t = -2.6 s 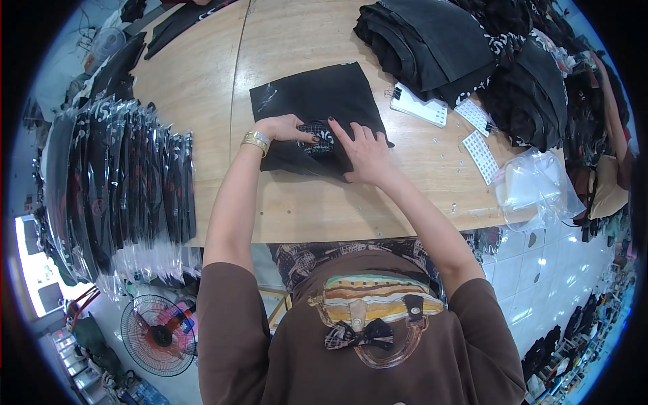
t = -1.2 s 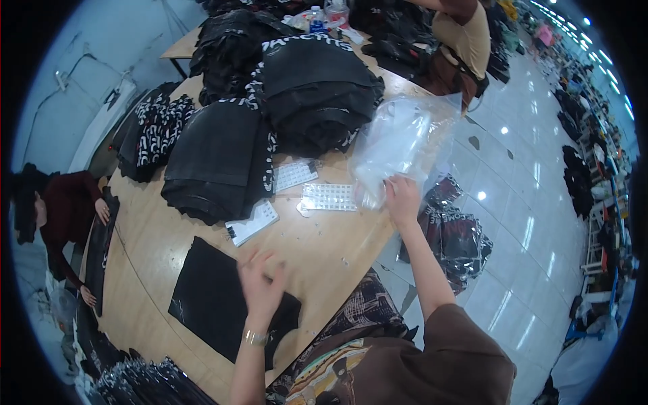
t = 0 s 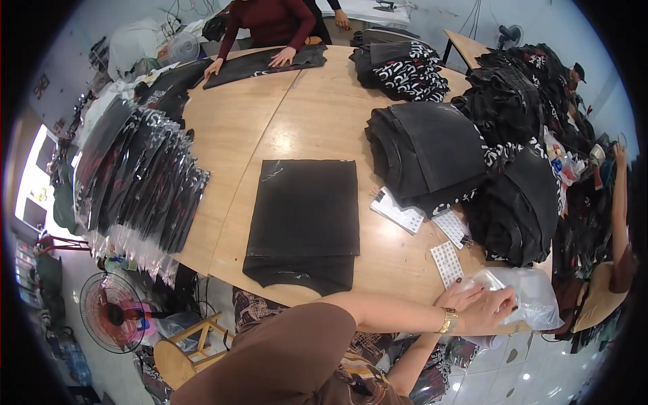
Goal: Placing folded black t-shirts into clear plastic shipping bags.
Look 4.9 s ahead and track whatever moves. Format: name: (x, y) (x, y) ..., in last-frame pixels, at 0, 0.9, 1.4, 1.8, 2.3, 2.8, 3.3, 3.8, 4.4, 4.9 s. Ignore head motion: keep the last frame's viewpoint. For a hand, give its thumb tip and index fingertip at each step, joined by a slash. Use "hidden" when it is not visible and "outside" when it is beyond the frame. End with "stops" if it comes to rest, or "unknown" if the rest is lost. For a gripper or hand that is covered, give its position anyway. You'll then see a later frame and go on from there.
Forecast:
folded black t-shirt: (305, 223) (305, 223) (305, 223) (300, 221) (292, 233) stops
clear plastic bag: (496, 296) (339, 218) (305, 213) (237, 186) (271, 185) (282, 197) (293, 200) (310, 195) (327, 183) (300, 184)
left hand: (510, 308)/(506, 302) (296, 171)/(294, 175) (242, 213)/(248, 213) (199, 210)/(203, 209) (304, 231)/(302, 211) (305, 256)/(304, 233) (287, 244)/(273, 219) (283, 230)/(278, 207) (310, 246)/(315, 214) (306, 235)/(299, 215)
right hand: (451, 304)/(475, 301) (467, 287)/(492, 288) (421, 264)/(453, 259) (310, 258)/(321, 235) (318, 259)/(333, 235) (308, 235)/(318, 208) (323, 220)/(332, 207) (377, 223)/(372, 223) (386, 178)/(397, 175) (349, 201)/(361, 178)

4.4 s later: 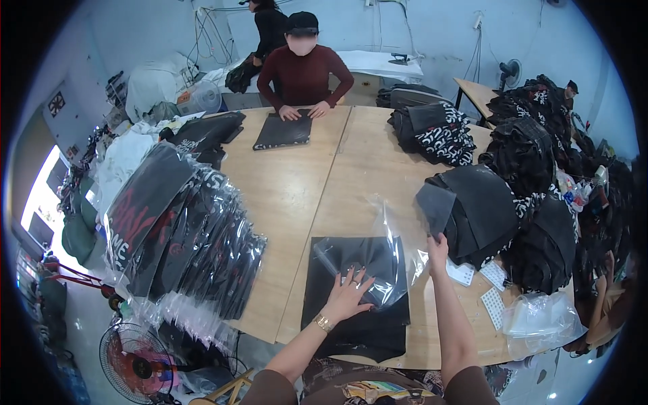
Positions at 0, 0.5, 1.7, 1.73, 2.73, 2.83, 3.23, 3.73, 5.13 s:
clear plastic bag: (380, 248) (355, 251) (341, 252) (341, 252) (352, 264) (352, 263) (362, 250) (362, 255) (368, 206)
left hand: (370, 307)/(373, 278) (364, 298)/(356, 279) (366, 291)/(358, 279) (369, 290)/(361, 278) (357, 301)/(363, 295) (347, 298)/(353, 288) (322, 290)/(326, 283) (316, 268)/(320, 263) (322, 230)/(324, 221)
right hand: (430, 237)/(438, 233) (404, 263)/(415, 242) (392, 275)/(391, 277) (390, 275)/(390, 278) (395, 283)/(395, 278) (395, 282)/(395, 277) (407, 283)/(407, 276) (402, 285)/(416, 276) (403, 255)/(404, 256)

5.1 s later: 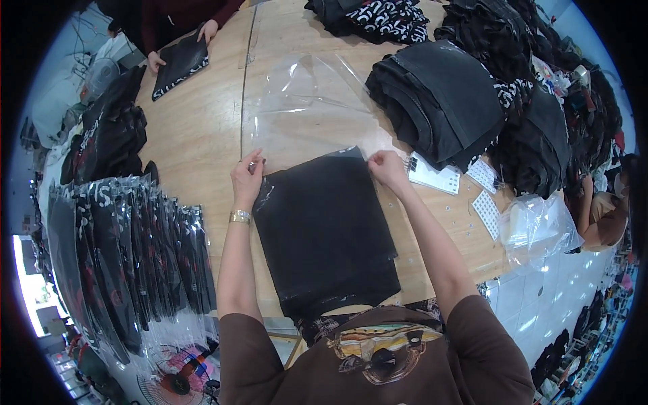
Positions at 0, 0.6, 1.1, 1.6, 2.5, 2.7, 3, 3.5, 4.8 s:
left hand: (261, 161)/(260, 150) (263, 164)/(256, 148) (267, 165)/(262, 147) (263, 166)/(264, 149) (262, 166)/(263, 149) (262, 171)/(263, 156) (260, 174)/(247, 163) (257, 178)/(256, 188) (252, 195)/(252, 201)
right hand: (370, 163)/(371, 163) (372, 162)/(371, 165) (380, 171)/(383, 170) (280, 182)/(279, 172) (281, 176)/(278, 171) (286, 168)/(285, 162) (305, 177)/(303, 158) (369, 163)/(373, 160) (372, 165)/(369, 166)

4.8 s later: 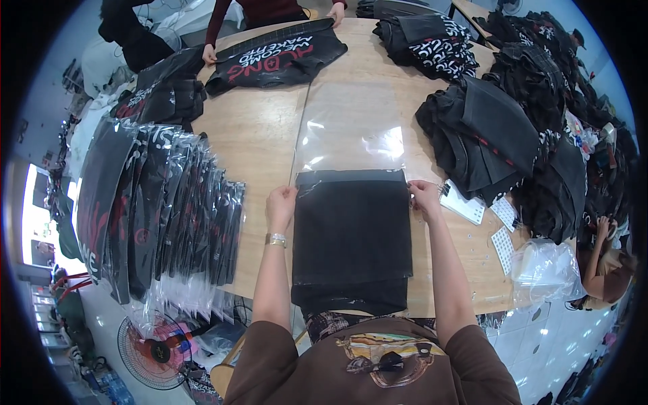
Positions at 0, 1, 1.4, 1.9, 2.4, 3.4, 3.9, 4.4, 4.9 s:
folded black t-shirt: (352, 241) (352, 241) (352, 241) (352, 241) (352, 241) (359, 243) (365, 234) (368, 224) (370, 205)
clear plastic bag: (354, 134) (353, 142) (359, 146) (366, 148) (365, 146) (358, 162) (360, 163) (365, 189) (368, 184)
left hand: (295, 189)/(293, 194) (309, 200)/(301, 195) (310, 194)/(307, 203) (308, 203)/(309, 200) (306, 200)/(307, 195) (306, 226)/(306, 225) (309, 233)/(306, 231) (311, 252)/(310, 252) (311, 236)/(312, 237)
right hand: (408, 186)/(405, 187) (414, 202)/(410, 204) (420, 195)/(417, 199) (419, 209)/(418, 206) (417, 212)/(416, 210) (414, 224)/(413, 223) (426, 220)/(424, 218) (430, 237)/(431, 240) (426, 219)/(427, 223)

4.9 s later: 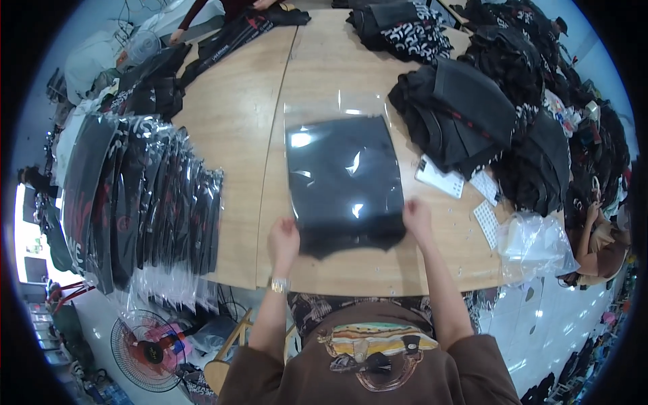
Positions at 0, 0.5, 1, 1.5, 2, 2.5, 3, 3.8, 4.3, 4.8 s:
folded black t-shirt: (345, 185) (337, 127) (345, 169) (356, 177) (343, 176) stops
clear plastic bag: (342, 164) (338, 134) (346, 179) (358, 185) (347, 182) (350, 181) (341, 186) (339, 186) (341, 189) (344, 187)
left hand: (288, 221)/(289, 221) (289, 201)/(287, 196) (301, 178)/(288, 164) (306, 213)/(295, 206) (315, 263)/(322, 262) (321, 250)/(323, 255) (305, 255)/(310, 261) (301, 257)/(304, 270) (306, 257)/(314, 263) (288, 258)/(284, 250)
right hand: (405, 196)/(406, 200) (405, 178)/(403, 184) (398, 200)/(403, 179) (384, 238)/(386, 218) (324, 267)/(323, 261) (333, 257)/(332, 255) (435, 207)/(433, 201) (310, 268)/(308, 263) (449, 207)/(439, 202) (529, 230)/(534, 219)

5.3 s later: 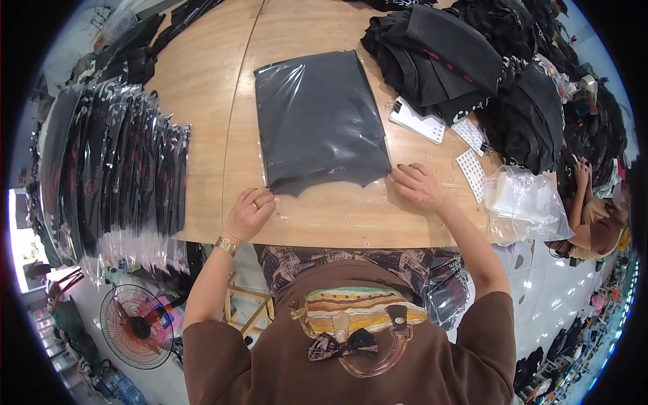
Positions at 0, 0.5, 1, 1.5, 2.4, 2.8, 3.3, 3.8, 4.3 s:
folded black t-shirt: (320, 122) (317, 122) (316, 119) (328, 122) (344, 80) (293, 120) (323, 138) stops
clear plastic bag: (321, 129) (317, 124) (316, 121) (326, 122) (343, 81) (289, 121) (322, 138) stops
left hand: (268, 209)/(270, 204) (263, 203)/(264, 201) (261, 190)/(260, 194) (275, 185)/(269, 178) (260, 167)/(241, 160) (238, 181)/(231, 174) (327, 167)/(313, 147) (413, 183)/(418, 165) (395, 167)/(402, 149)
right hand: (404, 189)/(397, 182) (401, 177)/(399, 174) (392, 157)/(393, 159) (407, 153)/(414, 149) (375, 35)/(377, 32) (291, 195)/(289, 189) (434, 179)/(441, 168) (424, 199)/(435, 185) (423, 146)/(428, 132)

